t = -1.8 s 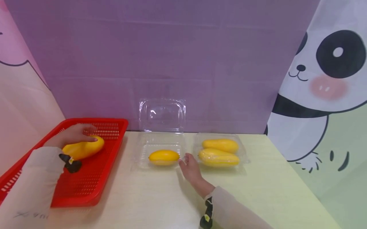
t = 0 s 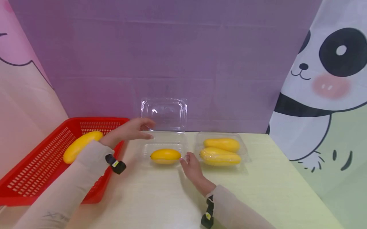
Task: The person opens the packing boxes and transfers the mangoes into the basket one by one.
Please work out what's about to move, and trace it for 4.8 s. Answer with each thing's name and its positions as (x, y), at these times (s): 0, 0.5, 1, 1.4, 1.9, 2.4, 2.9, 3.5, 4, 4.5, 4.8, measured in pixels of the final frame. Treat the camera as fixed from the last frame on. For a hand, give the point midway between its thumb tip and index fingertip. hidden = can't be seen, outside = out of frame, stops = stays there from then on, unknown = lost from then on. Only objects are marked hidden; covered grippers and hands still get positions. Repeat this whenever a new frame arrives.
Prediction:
small yellow mango: (166, 156) (166, 156) (166, 156) (166, 156) (166, 156) (167, 156) (168, 155) (168, 152) (168, 142) (163, 135) (157, 133)
left hand: (156, 132) (166, 137) (171, 142) (171, 149) (172, 154) (174, 155) (174, 154) (175, 150) (175, 140) (170, 134) (164, 131)

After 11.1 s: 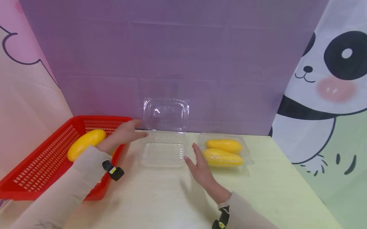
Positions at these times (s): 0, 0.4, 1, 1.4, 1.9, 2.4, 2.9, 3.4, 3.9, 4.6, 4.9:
left hand: (149, 128) (161, 131) (180, 136) (187, 138) (194, 145) (203, 150) (211, 157) (211, 158) (212, 156) stops
right hand: (191, 150) (204, 146) (233, 144) (246, 144) (250, 153) (248, 158) stops

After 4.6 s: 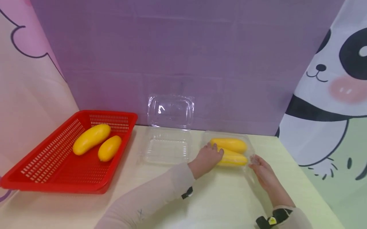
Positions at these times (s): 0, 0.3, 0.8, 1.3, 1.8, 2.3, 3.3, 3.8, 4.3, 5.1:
left hand: (218, 153) (217, 154) (218, 156) (219, 157) (217, 157) (220, 158) (243, 160) (247, 159) (249, 159) (245, 150)

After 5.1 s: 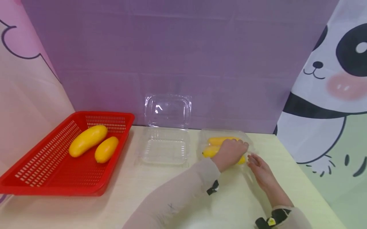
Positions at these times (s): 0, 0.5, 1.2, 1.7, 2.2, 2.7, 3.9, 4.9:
clear plastic clamshell box: (226, 148) (226, 147) (226, 145) (226, 143) (226, 141) (225, 139) (222, 137) (222, 137)
left hand: (243, 149) (232, 142) (216, 125) (211, 119) (207, 114) (203, 111) (201, 123) (221, 150)

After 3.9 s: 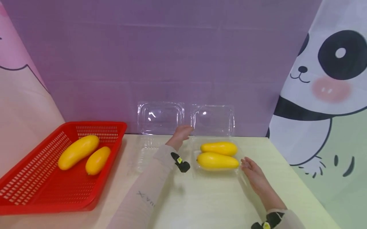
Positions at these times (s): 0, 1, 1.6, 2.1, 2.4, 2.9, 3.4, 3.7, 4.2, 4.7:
large yellow mango: (217, 161) (217, 161) (219, 161) (219, 161) (219, 161) (221, 159) (217, 153) (213, 150) (198, 147) (177, 143)
left hand: (195, 128) (215, 154) (214, 160) (215, 160) (215, 160) (217, 158) (213, 154) (209, 151) (194, 149) (174, 145)

